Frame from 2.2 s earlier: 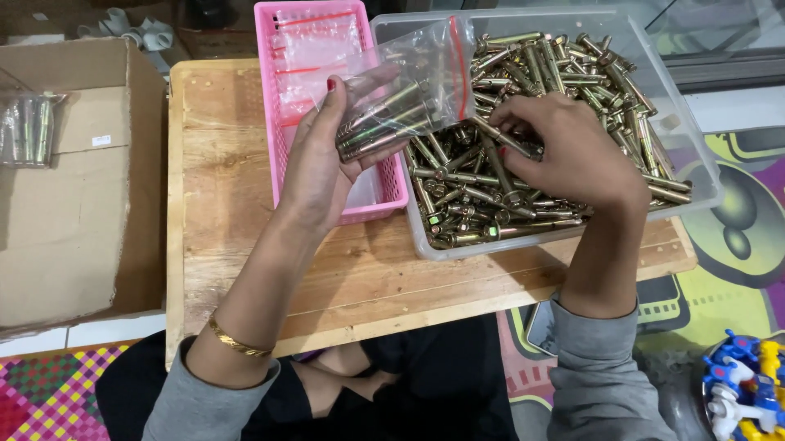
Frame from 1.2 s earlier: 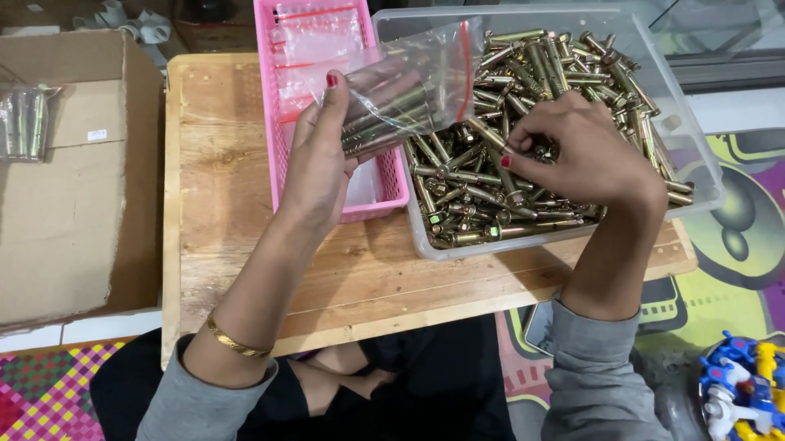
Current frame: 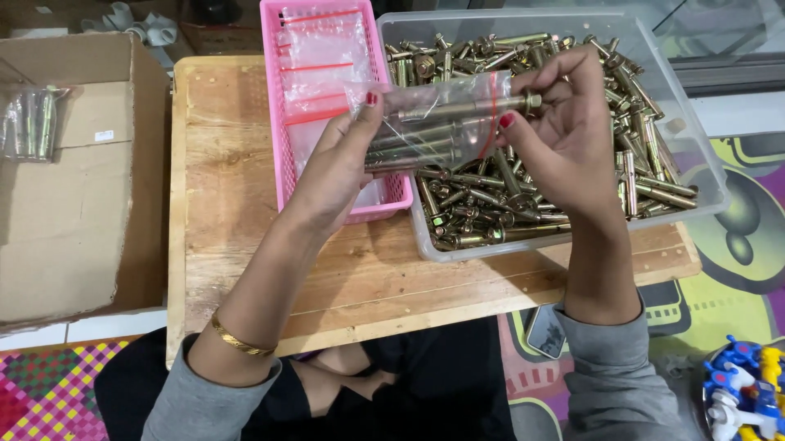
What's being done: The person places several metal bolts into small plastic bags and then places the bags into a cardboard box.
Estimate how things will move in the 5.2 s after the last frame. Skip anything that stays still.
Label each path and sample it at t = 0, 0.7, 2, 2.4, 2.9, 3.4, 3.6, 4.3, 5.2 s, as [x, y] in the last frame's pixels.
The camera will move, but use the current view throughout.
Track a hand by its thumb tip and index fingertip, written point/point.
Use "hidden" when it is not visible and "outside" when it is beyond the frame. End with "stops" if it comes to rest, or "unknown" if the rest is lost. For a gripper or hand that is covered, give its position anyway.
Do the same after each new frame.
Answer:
clear zip bag of bolts with red seal: [432, 123] [416, 112] [424, 104] [430, 120] [419, 110] [390, 85] stops
long brass-coloured bolt: [472, 108] [418, 103] [421, 94] [443, 107] [531, 72] [588, 81] [577, 116] [577, 116] hidden
slim brass-coloured bolt: hidden hidden hidden hidden hidden [464, 120] [464, 120] [467, 124] [507, 105]
left hand: [379, 100]/[419, 97] [359, 90]/[405, 78] [355, 88]/[397, 72] [366, 94]/[413, 84] [350, 86]/[402, 69] [312, 74]/[366, 46] stops
right hand: [514, 116]/[542, 81] [476, 162]/[482, 56] [479, 130]/[492, 73] [513, 111]/[508, 93] [588, 65]/[588, 44] [636, 67]/[635, 42] [631, 87]/[631, 72] [500, 141]/[483, 118] [558, 92]/[536, 84]

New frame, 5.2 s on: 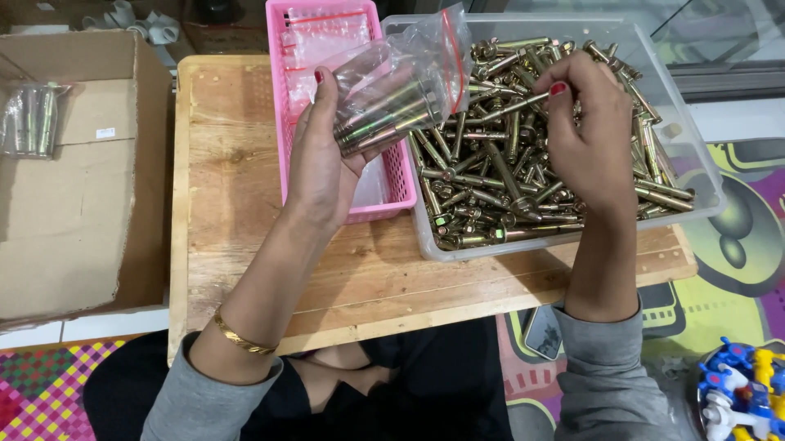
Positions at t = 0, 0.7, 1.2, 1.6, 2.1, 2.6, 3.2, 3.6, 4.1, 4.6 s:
clear zip bag of bolts with red seal: [400, 86] [399, 86] [399, 88] [428, 112] [439, 127] stops
slim brass-coloured bolt: [512, 108] [494, 122] hidden hidden hidden hidden hidden hidden hidden hidden
brass-coloured anchor bolt: hidden hidden [521, 120] [562, 80] [519, 96] [471, 112] [420, 123] stops
left hand: [326, 73]/[375, 50] [325, 77]/[377, 51] [326, 75]/[379, 53] [354, 85]/[413, 74] [374, 93]/[426, 90] [372, 91]/[427, 81] [371, 92]/[427, 81] [371, 92]/[427, 80] [376, 96]/[435, 86] [367, 94]/[430, 84]
right hand: [561, 96]/[539, 88] [533, 136]/[515, 101] [520, 135]/[509, 115] [579, 71]/[602, 44] [556, 95]/[554, 63] [531, 120]/[519, 87] [505, 139]/[492, 114] [489, 159]/[477, 113] [468, 178]/[481, 130] [464, 169]/[470, 117]

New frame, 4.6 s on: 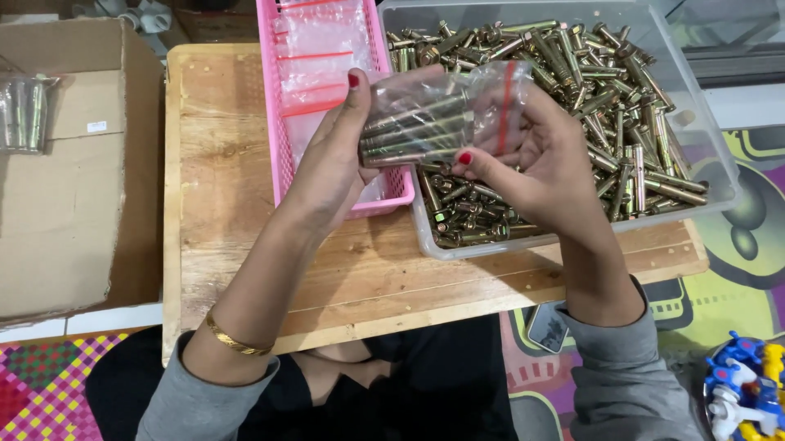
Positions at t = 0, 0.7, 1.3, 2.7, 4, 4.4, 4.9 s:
clear zip bag of bolts with red seal: [439, 118] [436, 103] [422, 85] [403, 80] [441, 127] [436, 124] [430, 127]
brass-coloured anchor bolt: [417, 114] [407, 105] [398, 85] [379, 83] hidden hidden hidden
brass-coloured anchor bolt: hidden hidden hidden hidden [508, 105] [523, 102] [445, 116]
left hand: [362, 79]/[429, 69] [422, 134]/[424, 84] [365, 80]/[398, 58] [341, 76]/[376, 62] [399, 102]/[440, 95] [385, 99]/[415, 102] [386, 90]/[432, 79]
right hand: [465, 159]/[472, 104] [478, 142]/[484, 99] [531, 106]/[529, 72] [537, 152]/[512, 135] [538, 120]/[537, 109] [548, 95]/[557, 78] [497, 132]/[493, 108]

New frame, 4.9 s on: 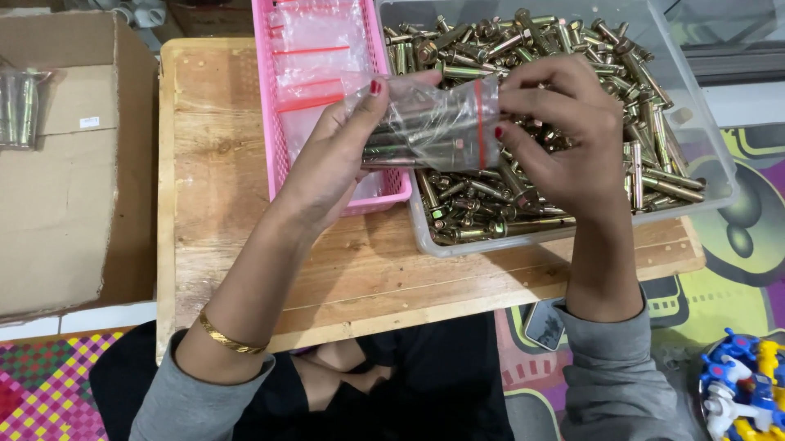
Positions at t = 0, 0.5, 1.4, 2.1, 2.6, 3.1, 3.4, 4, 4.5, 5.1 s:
clear zip bag of bolts with red seal: [429, 124] [440, 126] [437, 132] [434, 116] [437, 116] [437, 118] [439, 121] [475, 134] [456, 119] [458, 111]
brass-coloured anchor bolt: [444, 113] [447, 108] [458, 117] [439, 96] [423, 90] [412, 97] [409, 102] hidden hidden hidden
left hand: [384, 86]/[431, 75] [389, 95]/[404, 123] [401, 108]/[439, 119] [382, 90]/[409, 93] [393, 99]/[410, 101] [403, 111]/[419, 81] [404, 117]/[421, 88] [441, 156]/[465, 111] [430, 143]/[441, 107] [431, 137]/[436, 95]
right hand: [496, 129]/[492, 105] [510, 117]/[501, 94] [501, 130]/[539, 101] [512, 125]/[495, 102] [506, 123]/[493, 83] [515, 127]/[486, 95] [511, 130]/[480, 99] [546, 93]/[514, 100] [485, 127]/outside [478, 136]/[463, 74]

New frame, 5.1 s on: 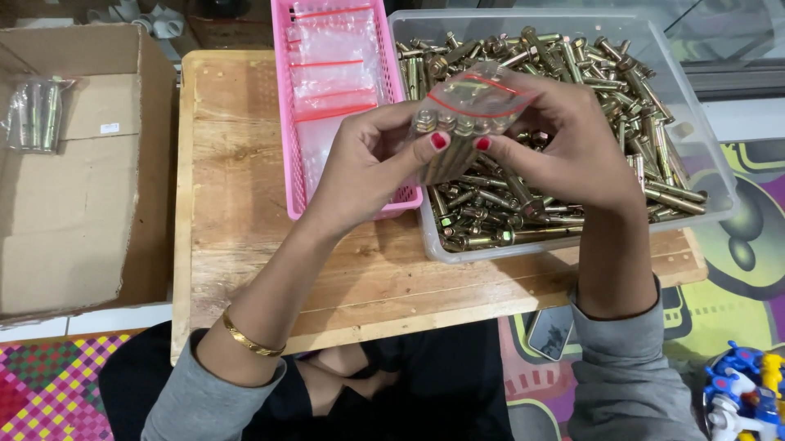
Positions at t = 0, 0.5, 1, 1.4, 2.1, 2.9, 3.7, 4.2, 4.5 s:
clear zip bag of bolts with red seal: [469, 123] [455, 127] [454, 131] [462, 136] [463, 140] [458, 148] [453, 157] [451, 152] [449, 144]
left hand: [443, 147]/[448, 107] [432, 127]/[437, 97] [421, 121]/[420, 99] [425, 134]/[418, 123] [425, 139]/[420, 130] [432, 145]/[430, 124] [452, 154]/[452, 138] [443, 149]/[442, 134] [429, 136]/[427, 121]
right hand: [488, 146]/[475, 87] [509, 93]/[503, 90] [507, 105]/[514, 87] [515, 112]/[517, 100] [502, 132]/[504, 118] [490, 125]/[496, 120] [467, 142]/[469, 132] [465, 131]/[472, 131] [473, 117]/[485, 116]

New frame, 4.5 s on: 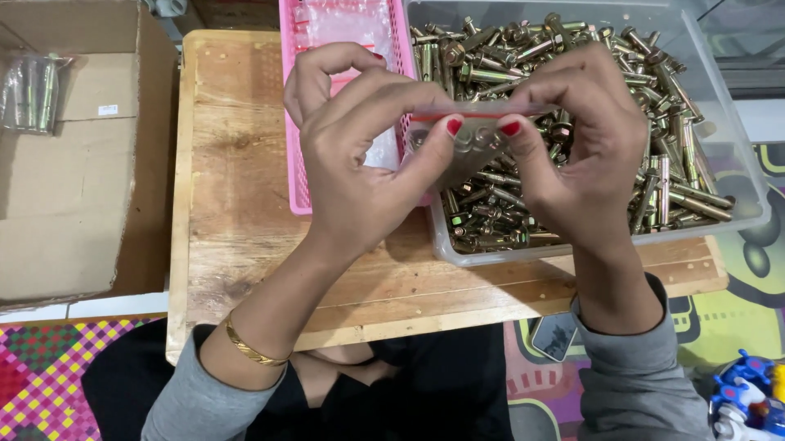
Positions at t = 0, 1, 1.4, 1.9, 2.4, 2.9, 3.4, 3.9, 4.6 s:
clear zip bag of bolts with red seal: [472, 141] [468, 128] [475, 126] [478, 137] [504, 93] [495, 94] [207, 101] [12, 68] [119, 77]
left hand: [453, 132]/[452, 116] [425, 101]/[422, 92] [426, 106]/[422, 103] [443, 118]/[437, 106] [460, 159]/[466, 104] [452, 154]/[467, 105] [157, 158]/[191, 117] [12, 94]/[16, 86] [102, 88]/[99, 72]
right hand: [499, 113]/[511, 112] [520, 96]/[528, 96] [533, 94]/[540, 89] [498, 169]/[480, 137] [512, 113]/[504, 86] [514, 105]/[511, 73] [229, 84]/[243, 38] [43, 58]/outside [107, 31]/[113, 29]

